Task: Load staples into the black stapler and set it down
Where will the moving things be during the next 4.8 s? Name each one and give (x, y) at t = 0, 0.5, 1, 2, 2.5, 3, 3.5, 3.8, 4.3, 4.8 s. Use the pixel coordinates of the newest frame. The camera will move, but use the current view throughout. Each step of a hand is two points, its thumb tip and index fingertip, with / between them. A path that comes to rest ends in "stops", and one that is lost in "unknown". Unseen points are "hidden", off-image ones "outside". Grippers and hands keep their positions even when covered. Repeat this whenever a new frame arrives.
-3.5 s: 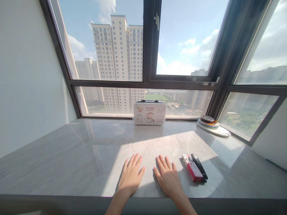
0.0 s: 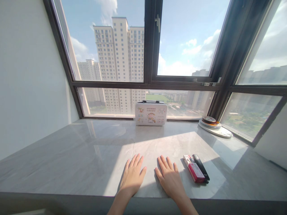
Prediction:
black stapler: (201, 168) (201, 168) (201, 167) (168, 168) (167, 168) (166, 173) (162, 170) (153, 168) (161, 167) (162, 167)
pink sliding staple box: (196, 176) (196, 176) (196, 176) (136, 172) (136, 173) (136, 172) (143, 179) (144, 180) (144, 183) (151, 183)
pink staple box with white label: (197, 171) (197, 171) (197, 171) (136, 168) (117, 165) (115, 171) stops
small pink staple box: (187, 159) (187, 159) (187, 159) (147, 161) (127, 162) stops
small white printed box: (191, 159) (191, 159) (191, 159) (138, 158) (143, 157) stops
right hand: (158, 170)/(158, 159) (160, 169)/(159, 159) (200, 163)/(197, 163) (168, 164)/(168, 172) (168, 165)/(168, 172) (165, 170)/(166, 167) (165, 170)/(158, 161) (152, 169)/(148, 161) (179, 158)/(175, 159) (158, 177)/(160, 185)

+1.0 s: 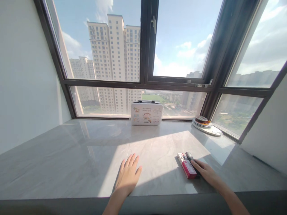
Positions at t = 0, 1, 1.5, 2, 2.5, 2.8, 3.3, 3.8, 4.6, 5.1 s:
black stapler: (193, 164) (163, 166) (162, 167) (161, 171) (157, 168) (149, 166) (156, 165) stops
pink sliding staple box: (188, 172) (132, 172) (132, 172) (132, 171) (139, 178) (139, 179) (140, 181) (146, 182) (144, 178) (141, 180)
pink staple box with white label: (189, 168) (132, 167) (113, 165) (110, 172) stops
small pink staple box: (181, 158) (143, 160) (122, 162) stops
small white printed box: (185, 157) (137, 157) (142, 155) stops
left hand: (140, 167)/(140, 157) (132, 169)/(132, 164) (116, 165)/(116, 161) (131, 167)/(132, 161) (141, 180)/(143, 172) (148, 187)/(149, 176) (144, 184)/(146, 170) (144, 188)/(144, 181) (141, 185)/(142, 177) (140, 183)/(139, 179)
right hand: (193, 160)/(190, 160) (163, 162)/(162, 170) (163, 163)/(163, 170) (160, 168)/(161, 165) (160, 168)/(154, 160) (148, 167)/(143, 160) (173, 156)/(169, 158) (153, 175)/(155, 182) (145, 165)/(144, 168) (147, 181)/(146, 182)

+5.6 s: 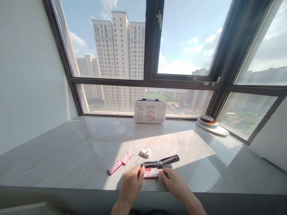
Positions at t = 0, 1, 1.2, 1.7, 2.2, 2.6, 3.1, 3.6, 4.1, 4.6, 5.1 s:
black stapler: (160, 162) (160, 163) (159, 162) (151, 163) (155, 163) (154, 163) (154, 163) (162, 160) (153, 162) (138, 162) (124, 161)
pink sliding staple box: (151, 174) (155, 174) (155, 174) (155, 174) (127, 176) (119, 172) (121, 173) (139, 166) hidden hidden hidden
small pink staple box: (126, 158) (126, 158) (126, 158) (126, 158) (126, 158) (126, 158) (126, 158) (134, 155) (137, 153) (127, 153) (115, 153)
small white printed box: (146, 152) (146, 152) (146, 152) (146, 152) (146, 152) (146, 152) (146, 152) (146, 152) (145, 154) (133, 154) (120, 153)
left hand: (143, 169)/(142, 177) (148, 171)/(149, 166) (147, 170)/(148, 168) (155, 175)/(152, 172) (129, 177)/(125, 179) (120, 174)/(115, 174) (124, 171)/(124, 154) (140, 166)/(139, 154) (142, 165)/(141, 154) (131, 162)/(131, 154) (117, 161)/(119, 152)

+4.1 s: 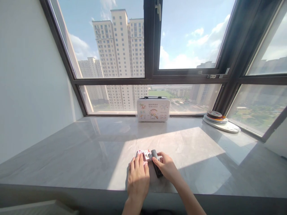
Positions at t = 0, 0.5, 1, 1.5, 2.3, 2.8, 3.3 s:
black stapler: (157, 163) (140, 162) (127, 161) stops
small pink staple box: (139, 153) (130, 153) (118, 153) stops
small white printed box: (147, 155) (136, 155) (123, 154) stops
left hand: (145, 165)/(144, 154) (134, 162)/(134, 154) (120, 161)/(122, 153) (121, 161)/(122, 153) (120, 162)/(122, 153) (119, 161)/(120, 152) (156, 167)/(156, 155)
right hand: (154, 158)/(155, 159) (141, 159)/(139, 161) (128, 158)/(126, 160) (129, 157)/(127, 158) (131, 168)/(130, 163) (132, 168)/(133, 161) (168, 164)/(166, 154)

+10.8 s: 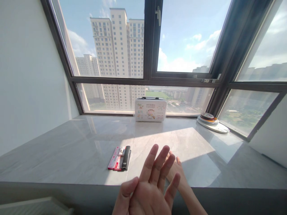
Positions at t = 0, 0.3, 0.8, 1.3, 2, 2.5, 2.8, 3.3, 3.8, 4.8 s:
black stapler: (126, 158) (126, 158) (126, 158) (136, 159) (150, 157) (156, 156) stops
pink sliding staple box: (118, 163) (118, 163) (118, 163) (118, 163) (118, 163) (121, 161) (137, 173) (158, 168) (153, 169) (159, 169)
left hand: (138, 172)/(158, 146) (145, 166)/(158, 151) (154, 176)/(152, 163) unknown

